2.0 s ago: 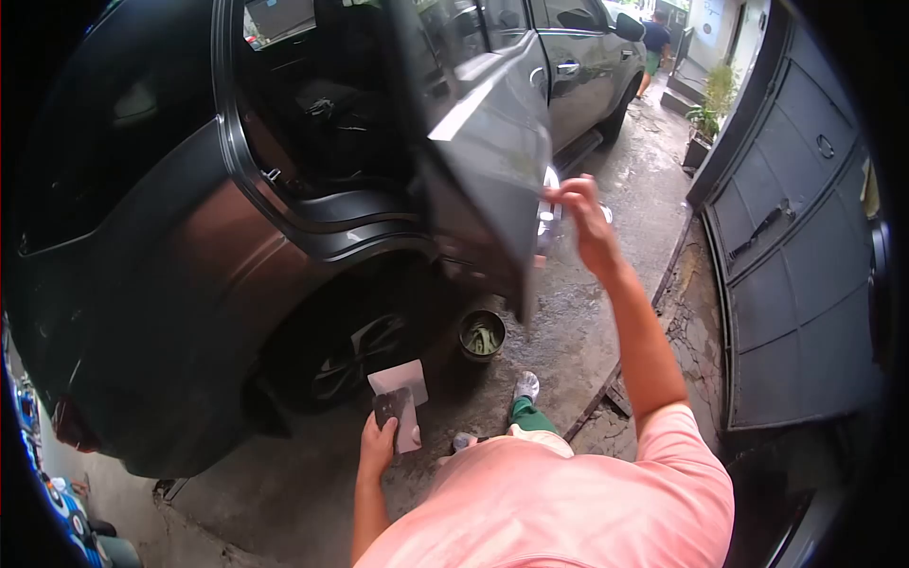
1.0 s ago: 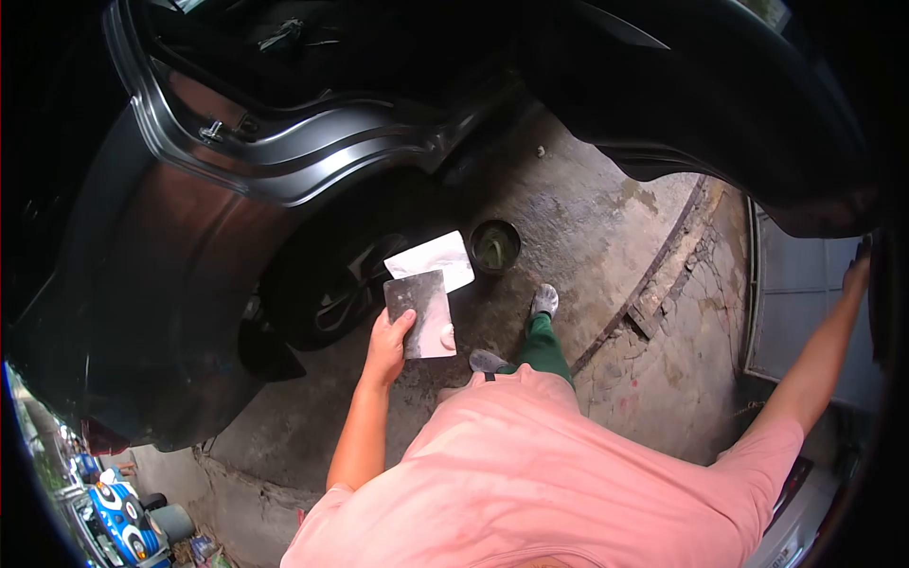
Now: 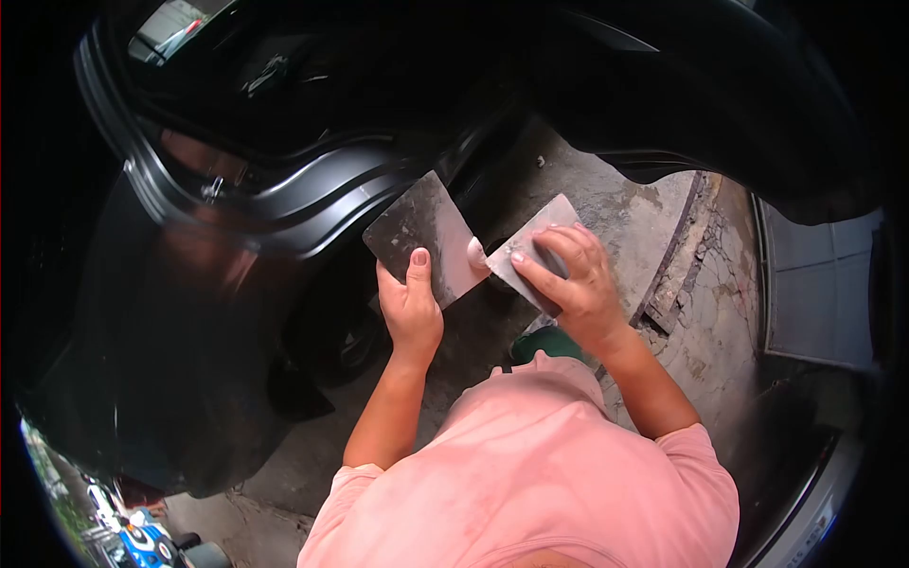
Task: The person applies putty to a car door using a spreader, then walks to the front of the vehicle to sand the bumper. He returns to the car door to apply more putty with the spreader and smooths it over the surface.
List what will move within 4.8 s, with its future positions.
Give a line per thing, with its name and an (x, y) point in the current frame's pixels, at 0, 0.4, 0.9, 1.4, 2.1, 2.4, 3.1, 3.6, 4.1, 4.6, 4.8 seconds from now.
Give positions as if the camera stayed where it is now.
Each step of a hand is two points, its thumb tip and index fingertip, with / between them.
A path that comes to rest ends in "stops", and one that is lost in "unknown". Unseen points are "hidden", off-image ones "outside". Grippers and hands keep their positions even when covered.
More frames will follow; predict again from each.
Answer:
metal putty palette plate: (428, 240) (465, 166) (470, 261) (471, 299) (472, 297) (473, 298) (473, 296) (478, 266) (519, 260) (505, 246) (485, 300)
metal putty spreader: (543, 253) (537, 250) (488, 227) (451, 205) (444, 195) (452, 204) (444, 196) (505, 240) (549, 296) (531, 272) (481, 223)
left hand: (418, 250)/(410, 229) (461, 170)/(453, 159) (475, 294)/(476, 295) (469, 293)/(468, 295) (471, 290)/(472, 295) (471, 291)/(471, 295) (472, 289)/(473, 294) (478, 262)/(479, 265) (517, 252)/(518, 255) (504, 242)/(500, 243) (473, 297)/(472, 294)
right hand: (537, 281)/(520, 262) (548, 272)/(527, 245) (486, 233)/(493, 223) (448, 214)/(454, 200) (437, 205)/(452, 190) (446, 213)/(457, 199) (439, 206)/(451, 191) (498, 249)/(506, 229) (546, 309)/(541, 288) (530, 286)/(524, 265) (480, 237)/(484, 216)

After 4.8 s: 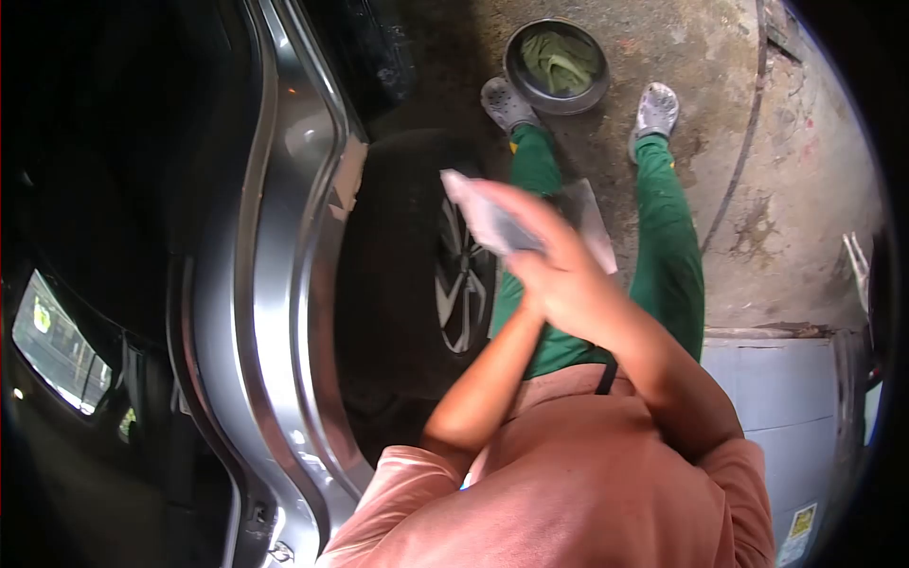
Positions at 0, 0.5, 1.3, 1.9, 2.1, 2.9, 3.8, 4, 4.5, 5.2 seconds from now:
metal putty palette plate: (588, 223) (562, 241) (559, 229) (563, 241) (562, 239) (564, 237) (544, 213) (582, 208) (708, 298) (698, 304)
metal putty spreader: (490, 217) (343, 245) (380, 144) (361, 197) (340, 239) (374, 141) (558, 190) (663, 233) (799, 269) (750, 367)
left hand: (567, 237)/(559, 220) (555, 235)/(556, 224) (556, 231)/(559, 224) (555, 238)/(554, 230) (556, 235)/(558, 227) (554, 236)/(550, 229) (536, 223)/(544, 208) (565, 205)/(571, 187) (699, 303)/(697, 266) (691, 297)/(690, 260)
right hand: (517, 259)/(478, 189) (360, 270)/(333, 209) (397, 168)/(372, 128) (372, 220)/(355, 165) (351, 278)/(334, 204) (389, 167)/(365, 128) (577, 241)/(547, 171) (674, 282)/(651, 242) (794, 296)/(779, 272) (736, 396)/(733, 403)

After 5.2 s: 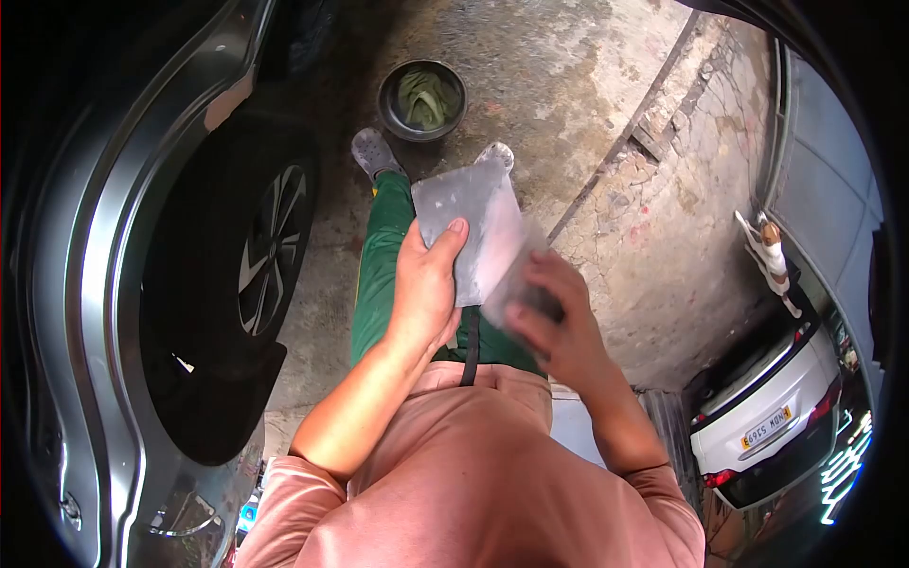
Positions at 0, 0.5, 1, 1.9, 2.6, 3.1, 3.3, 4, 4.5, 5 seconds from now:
metal putty palette plate: (469, 231) (458, 280) (391, 277) (652, 403) (833, 415) (864, 309) hidden hidden hidden hidden
metal putty spreader: (521, 284) (550, 300) (281, 130) (659, 439) (780, 412) (850, 337) (867, 300) hidden hidden hidden
left hand: (460, 216)/(466, 203) (439, 258)/(451, 233) (381, 256)/(386, 246) (657, 411)/(654, 379) (834, 420)/(837, 406) (870, 308)/(868, 296) unknown
right hand: (513, 323)/(505, 305) (551, 279)/(544, 244) (313, 152)/(283, 119) (647, 446)/(672, 435) (768, 419)/(782, 413) (841, 337)/(857, 341) (863, 304)/(869, 294) unknown

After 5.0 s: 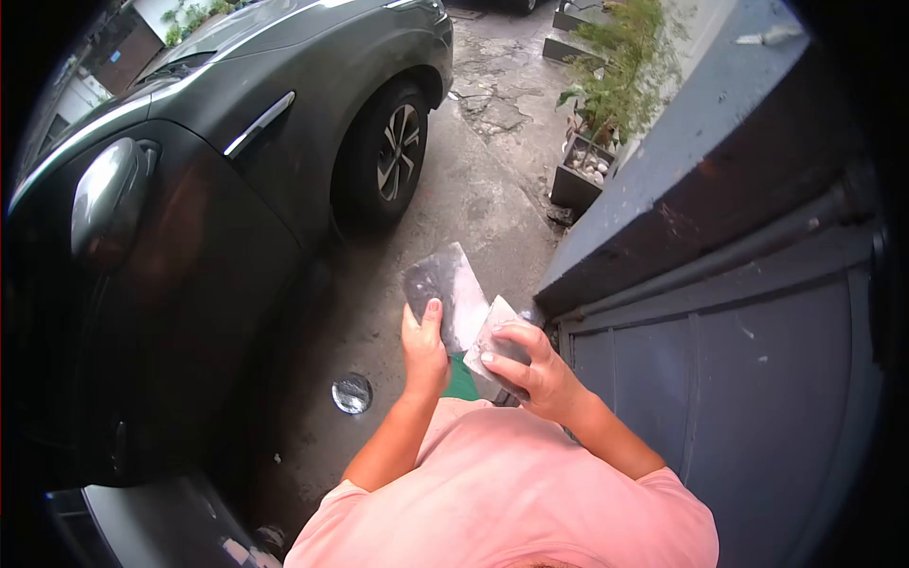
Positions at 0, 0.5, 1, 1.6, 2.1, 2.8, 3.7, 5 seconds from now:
metal putty palette plate: (447, 295) (383, 43) outside (495, 60) (514, 89) hidden hidden (510, 110)
metal putty spreader: (498, 345) (464, 69) (511, 31) (551, 29) (523, 60) (456, 74) stops
left hand: (431, 299)/(435, 288) (372, 42)/(374, 42) outside (493, 56)/(492, 61) (513, 86)/(508, 92) (513, 117)/(515, 119) (508, 109)/(511, 111) (510, 106)/(505, 112)
right hand: (500, 381)/(486, 360) (460, 94)/(440, 66) (519, 43)/(504, 23) (553, 26)/(562, 30) (526, 59)/(524, 61) (461, 79)/(456, 73) (460, 85)/(455, 79) (459, 77)/(454, 75)

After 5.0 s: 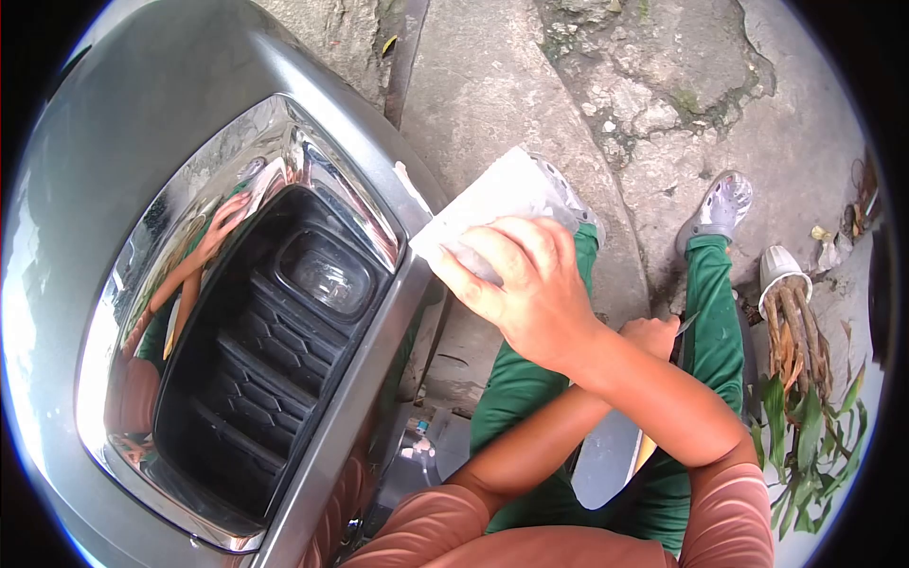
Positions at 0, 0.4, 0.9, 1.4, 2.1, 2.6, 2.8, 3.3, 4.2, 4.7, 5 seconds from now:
metal putty palette plate: (685, 325) hidden hidden hidden (677, 330) (666, 332) (661, 335) stops
metal putty spreader: (486, 216) (441, 166) (459, 196) (427, 160) (496, 221) (480, 226) (469, 228) (463, 238) (492, 275) (490, 291) (522, 283)
left hand: (671, 368)/(663, 330) (679, 328)/(671, 350) (679, 330)/(674, 351) (679, 345)/(682, 344) (667, 350)/(658, 334) (648, 342)/(645, 334) (644, 344)/(641, 337) stops
right hand: (478, 293)/(442, 259) (485, 204)/(447, 172) (495, 233)/(462, 205) (472, 201)/(429, 172) (527, 258)/(499, 230) (495, 275)/(470, 241) (484, 277)/(455, 247) (468, 286)/(457, 245) (471, 325)/(455, 280) (489, 330)/(470, 297) (500, 332)/(477, 287)

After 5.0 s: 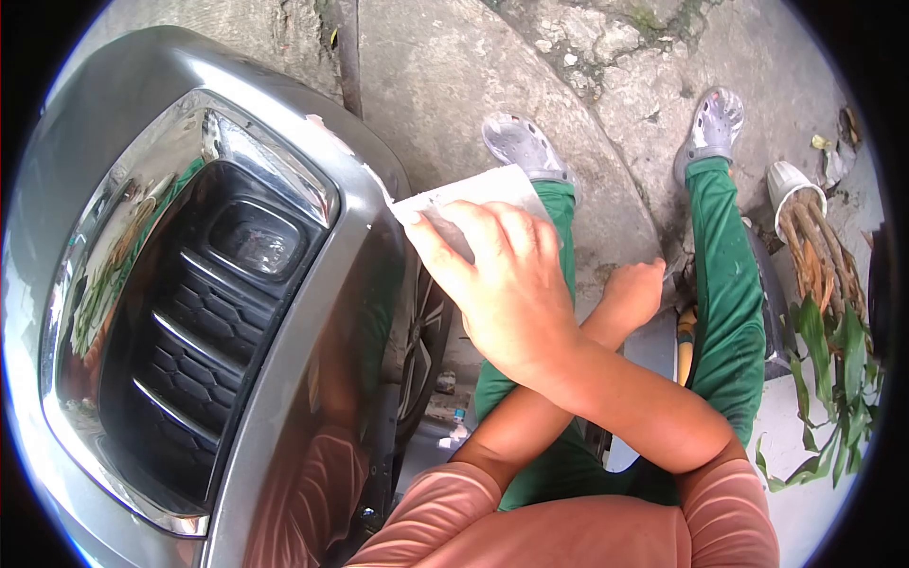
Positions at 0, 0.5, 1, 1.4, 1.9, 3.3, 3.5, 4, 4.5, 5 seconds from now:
metal putty palette plate: (672, 274) (672, 272) (665, 276) (692, 288) (752, 430) (630, 441) (598, 450) (572, 407) (572, 404) (574, 396)
metal putty spreader: (472, 210) (443, 196) (467, 216) (831, 283) (795, 421) hidden outside outside outside outside
left hand: (651, 281)/(651, 275) (653, 281)/(652, 276) (650, 281)/(646, 273) (689, 296)/(673, 251) (750, 440)/(745, 403) (614, 472)/(607, 429) (588, 457)/(584, 420) (564, 412)/(563, 379) (561, 405)/(564, 381) (563, 398)/(563, 369)
right hand: (461, 274)/(415, 222) (469, 243)/(438, 197) (508, 243)/(468, 228) (835, 315)/(842, 257) (786, 444)/(794, 442) unknown

